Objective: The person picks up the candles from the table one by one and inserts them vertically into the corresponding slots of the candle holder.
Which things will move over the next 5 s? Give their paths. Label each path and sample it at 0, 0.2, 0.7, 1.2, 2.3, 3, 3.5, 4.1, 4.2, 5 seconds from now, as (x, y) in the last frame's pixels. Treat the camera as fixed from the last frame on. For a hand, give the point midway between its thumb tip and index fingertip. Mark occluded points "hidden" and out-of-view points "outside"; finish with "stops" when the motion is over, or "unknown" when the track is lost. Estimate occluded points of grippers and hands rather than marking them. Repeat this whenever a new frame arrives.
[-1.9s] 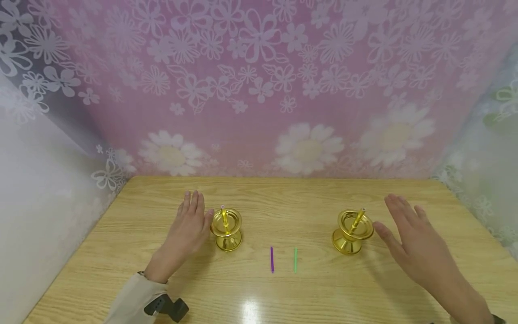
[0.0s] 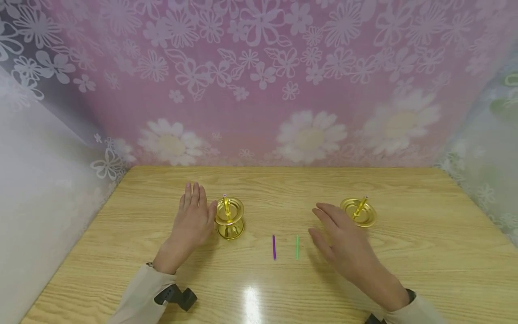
purple candle: (274, 248) (274, 248) (274, 248) (274, 248) (274, 248) hidden hidden hidden hidden (263, 211)
right hand: (317, 220) (311, 223) (305, 227) (296, 228) (279, 231) (281, 237) (284, 240) (281, 236) (280, 234) (269, 212)

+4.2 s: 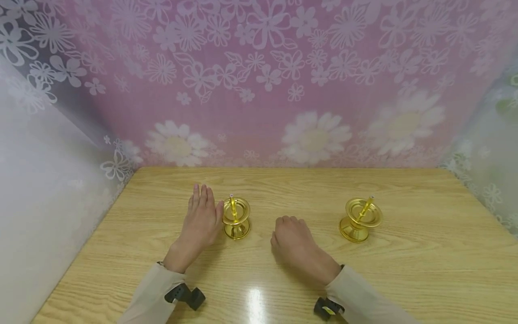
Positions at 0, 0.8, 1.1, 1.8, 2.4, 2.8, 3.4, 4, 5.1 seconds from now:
purple candle: hidden (269, 211) (268, 209) (261, 202) (249, 190) (244, 186) (235, 187) (231, 186) (230, 188)
right hand: (286, 234) (275, 212) (272, 209) (264, 196) (253, 190) (249, 185) (240, 179) (236, 178) (233, 181)

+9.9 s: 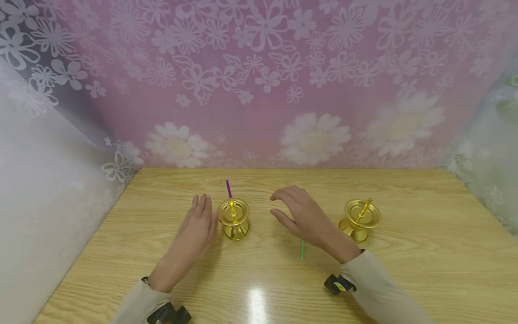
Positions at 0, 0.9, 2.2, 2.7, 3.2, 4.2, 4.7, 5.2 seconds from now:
left hand: (219, 205) (227, 225) (258, 236) (273, 238) (283, 239) (301, 241) (300, 242) (297, 246)
right hand: (275, 205) (317, 225) (373, 227) (381, 219) (385, 207) (379, 188) stops

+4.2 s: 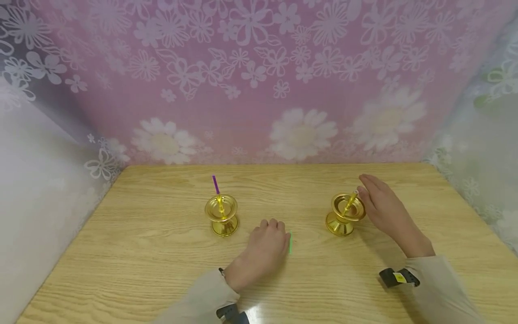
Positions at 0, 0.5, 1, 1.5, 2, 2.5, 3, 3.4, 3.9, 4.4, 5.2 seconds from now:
green candle: (290, 244) (290, 244) (290, 244) (290, 244) hidden hidden hidden hidden hidden (311, 224) (318, 217)
left hand: (288, 235) (288, 237) (285, 241) (286, 241) (290, 243) (293, 240) (298, 243) (302, 242) (305, 242) (317, 225) (326, 215)

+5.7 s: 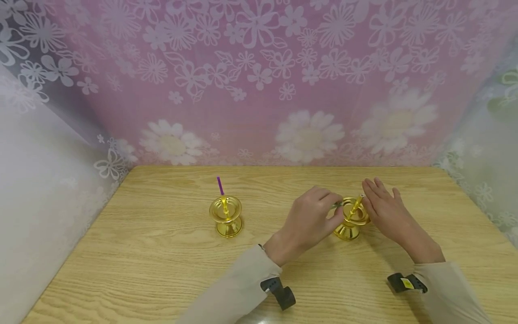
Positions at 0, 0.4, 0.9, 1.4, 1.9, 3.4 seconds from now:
green candle: (338, 204) (350, 193) (359, 186) (364, 184) stops
left hand: (346, 205) (357, 190) (364, 183) (371, 182) (374, 181) (357, 188)

